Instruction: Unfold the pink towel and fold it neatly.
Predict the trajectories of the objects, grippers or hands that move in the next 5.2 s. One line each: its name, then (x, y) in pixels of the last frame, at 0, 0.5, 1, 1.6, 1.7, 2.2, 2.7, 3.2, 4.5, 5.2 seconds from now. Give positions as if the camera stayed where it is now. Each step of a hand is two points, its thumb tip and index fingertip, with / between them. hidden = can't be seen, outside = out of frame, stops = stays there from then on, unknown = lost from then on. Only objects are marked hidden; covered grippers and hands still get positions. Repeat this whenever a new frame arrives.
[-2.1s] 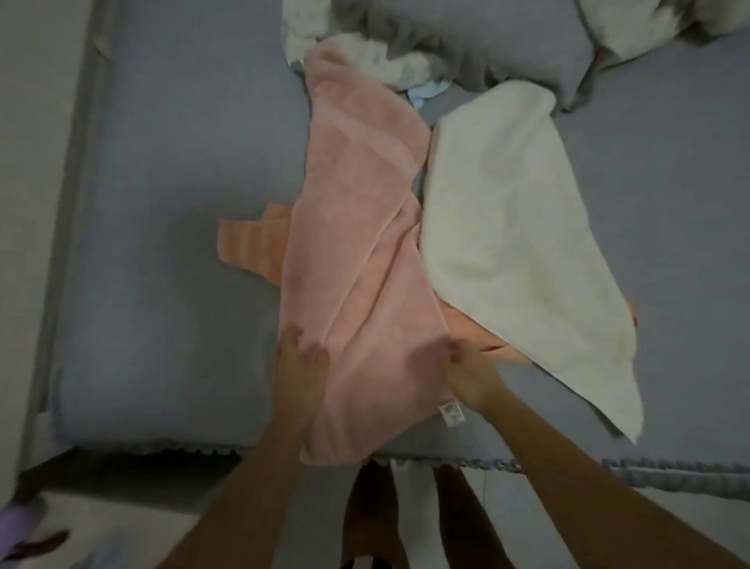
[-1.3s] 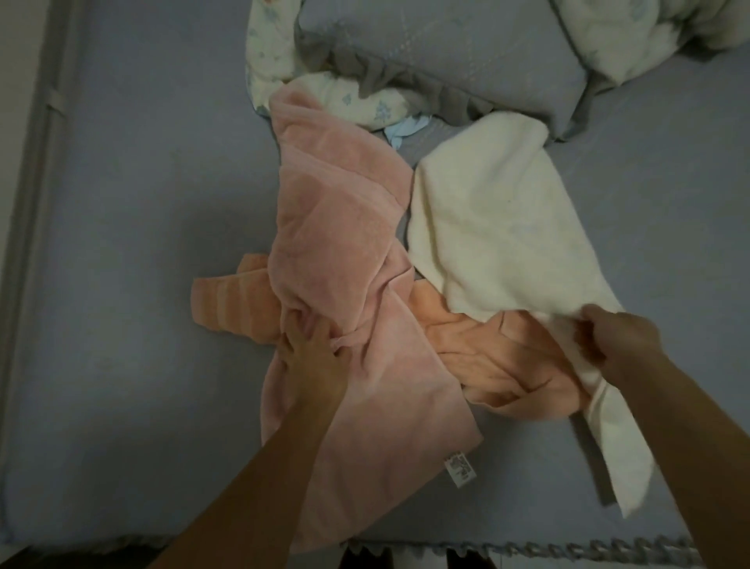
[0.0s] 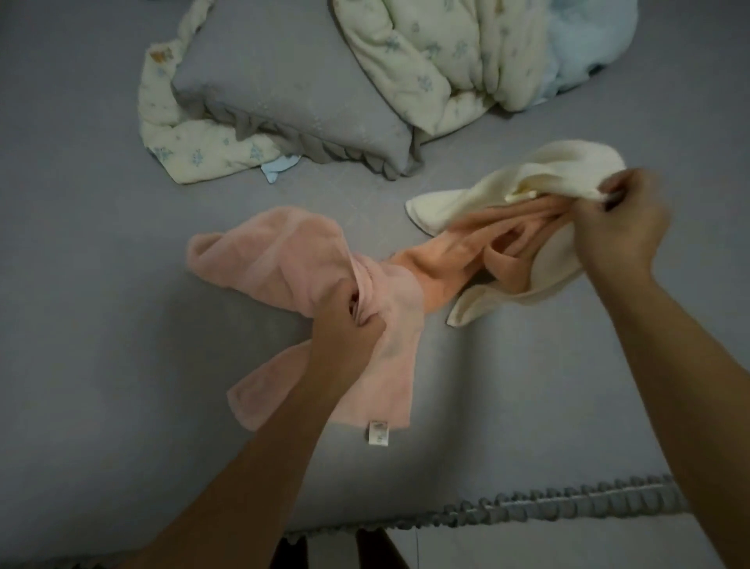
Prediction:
pink towel: (328, 282) (368, 315) (336, 369) (300, 398) (288, 395) (100, 259) (212, 350) (223, 366) (212, 334) (184, 329)
white towel: (557, 182) (500, 254) (501, 260) stops
orange towel: (475, 246) (430, 283) (414, 285) stops
left hand: (374, 320)/(363, 305) (368, 378)/(354, 359) (306, 479)/(309, 486) (284, 355)/(281, 351) (255, 353)/(255, 363) (60, 313)/(72, 280) (174, 381)/(162, 361) (168, 498)/(188, 490) (137, 329)/(140, 339) (95, 238)/(92, 257)
right hand: (590, 206)/(598, 189) (477, 313)/(472, 308) (354, 358)/(383, 345) (311, 399)/(323, 378) (305, 371)/(313, 356) (173, 295)/(175, 287) (240, 368)/(275, 343) (297, 439)/(284, 431) (259, 297)/(271, 297) (241, 241)/(251, 256)

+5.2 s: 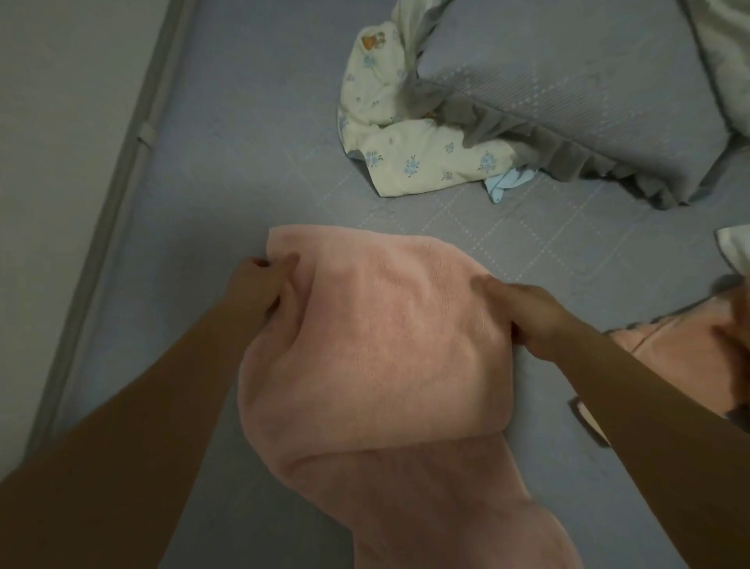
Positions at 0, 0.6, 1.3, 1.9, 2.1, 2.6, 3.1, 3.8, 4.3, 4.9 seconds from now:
pink towel: (393, 387) (403, 353) (414, 391) (429, 464) (429, 462) (445, 480) (456, 481) (414, 369) (402, 340) (403, 318)
left hand: (293, 258)/(288, 281) (289, 294)/(281, 302) outside/(395, 560) outside outside outside outside (257, 347)/(283, 341) (284, 259)/(289, 278) (303, 290)/(303, 293)
right hand: (476, 282)/(478, 300) (505, 283)/(514, 279) (538, 551)/outside outside outside outside outside (559, 318)/(557, 341) (516, 263)/(523, 284) (516, 290)/(521, 290)

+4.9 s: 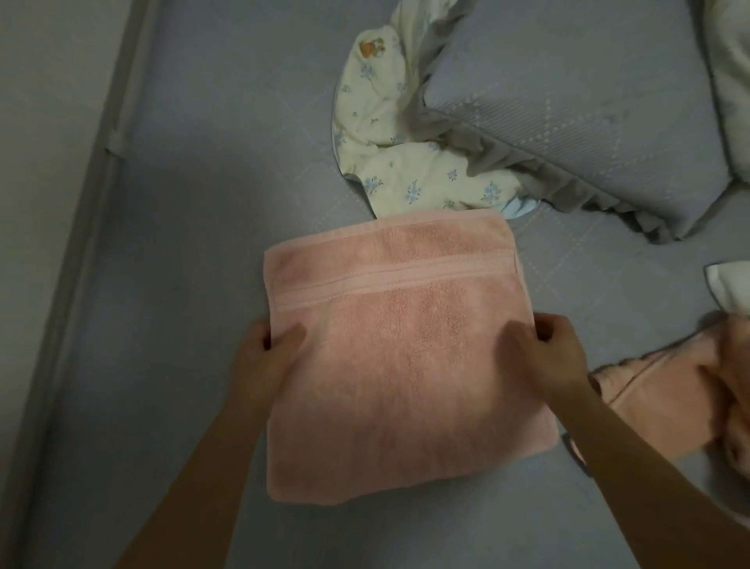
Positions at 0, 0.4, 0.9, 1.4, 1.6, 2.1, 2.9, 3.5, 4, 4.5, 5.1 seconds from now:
pink towel: (404, 358) (409, 363) (430, 421) (440, 491) (438, 477) (425, 441) (420, 435) (420, 435) (420, 435) (431, 460) outside
left hand: (300, 328)/(299, 327) (300, 483)/(309, 461) (313, 548)/(311, 530) (313, 456)/(310, 443) (303, 391)/(302, 388) (283, 334)/(269, 321) (374, 431)/(361, 385) (411, 354)/(400, 307) (355, 486)/(367, 444) outside/(327, 559) outside
right hand: (517, 326)/(519, 322) (534, 454)/(537, 462) (580, 506)/(591, 534) (551, 445)/(559, 422) (530, 372)/(545, 347) (527, 330)/(531, 325) (418, 423)/(422, 370) (440, 348)/(457, 298) (507, 503)/(511, 435) (564, 557)/(542, 522) (575, 511)/(567, 513)

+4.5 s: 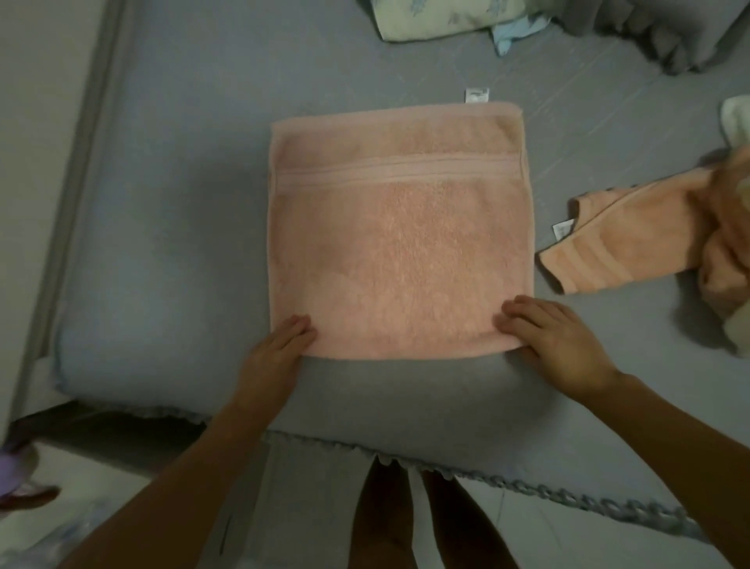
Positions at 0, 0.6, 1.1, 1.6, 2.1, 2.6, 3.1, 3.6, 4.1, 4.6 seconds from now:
pink towel: (401, 235) (403, 327) (394, 306) (398, 270) (408, 276) (416, 302) (436, 363) (437, 358) (446, 338) (446, 297)
left hand: (288, 356)/(308, 333) (266, 318)/(268, 317) (258, 265)/(254, 262) (364, 273)/(361, 227) (316, 313)/(305, 283) (350, 319)/(340, 322) (379, 429)/(362, 412) (355, 430)/(356, 389) (368, 403)/(377, 393) (387, 260)/(381, 259)
right hand: (517, 356)/(501, 325) (527, 288)/(518, 284) (498, 301)/(515, 301) (425, 247)/(435, 205) (506, 269)/(523, 231) (465, 303)/(464, 310) (488, 439)/(480, 433) (464, 486)/(465, 413) (503, 408)/(499, 411) (491, 288)/(505, 288)

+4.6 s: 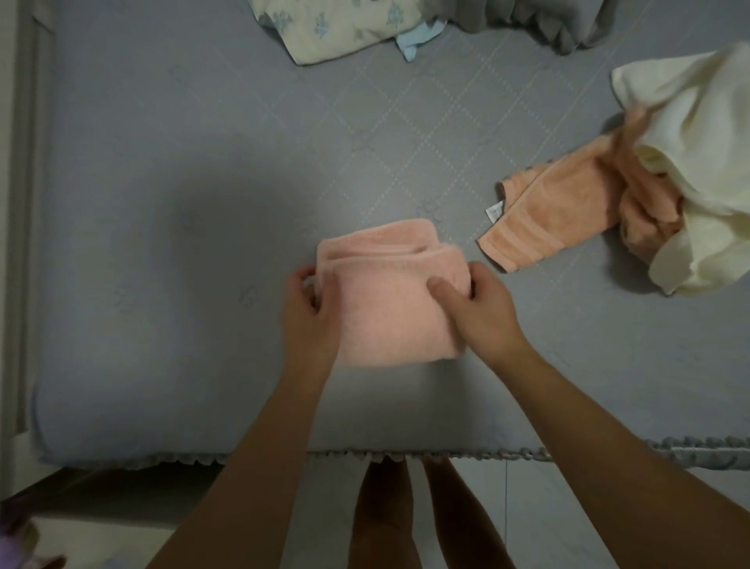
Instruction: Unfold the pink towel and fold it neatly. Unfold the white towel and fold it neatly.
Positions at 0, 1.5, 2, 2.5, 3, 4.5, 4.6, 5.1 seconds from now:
pink towel: (387, 299) (286, 280) (172, 235) (165, 235) stops
white towel: (697, 158) (697, 158) (697, 158) (697, 158) (646, 173) (483, 282) (440, 280) (413, 328)
orange towel: (586, 197) (586, 197) (586, 197) (586, 197) (586, 197) (612, 203) (603, 202) (605, 208)
left hand: (333, 274)/(327, 274) (229, 271)/(248, 285) (149, 259)/(111, 259) (412, 327)/(386, 292) (736, 174)/(688, 113) (499, 284)/(463, 261) (437, 302)/(403, 281) (389, 256)/(380, 237)
right hand: (431, 281)/(446, 278) (334, 267)/(338, 266) (223, 257)/(237, 256) (474, 251)/(480, 240) outside (634, 281)/(669, 213) (633, 265)/(669, 211) (461, 258)/(450, 262)

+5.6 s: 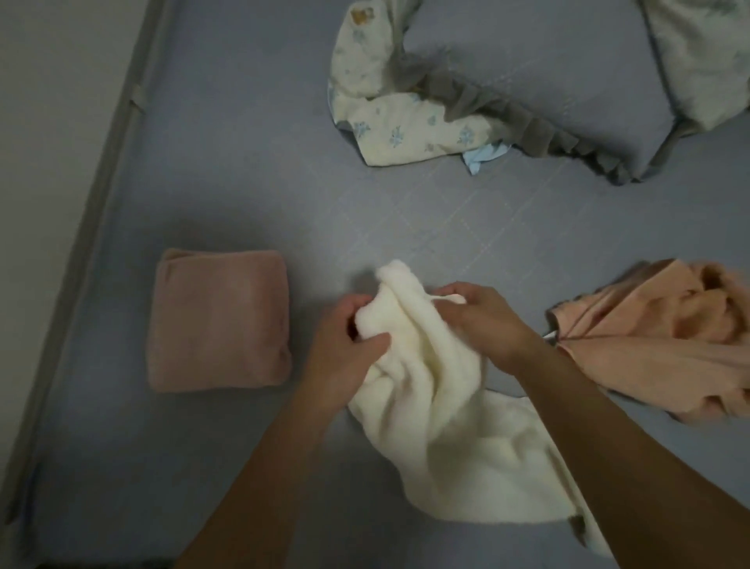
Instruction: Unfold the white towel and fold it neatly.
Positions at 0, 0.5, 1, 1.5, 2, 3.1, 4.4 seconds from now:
white towel: (439, 411) (432, 388) (449, 366) (461, 303) (451, 307) (425, 385) (440, 377)
left hand: (387, 339)/(384, 306) (346, 306)/(326, 264) (339, 323)/(331, 306) (328, 187)/(305, 156) (449, 409)/(444, 408) outside (338, 311)/(329, 296)
right hand: (430, 303)/(434, 307) (465, 312)/(473, 285) (482, 253)/(477, 269) (541, 196)/(545, 198) (501, 368)/(494, 377) (556, 530)/(557, 529) (534, 340)/(543, 319)

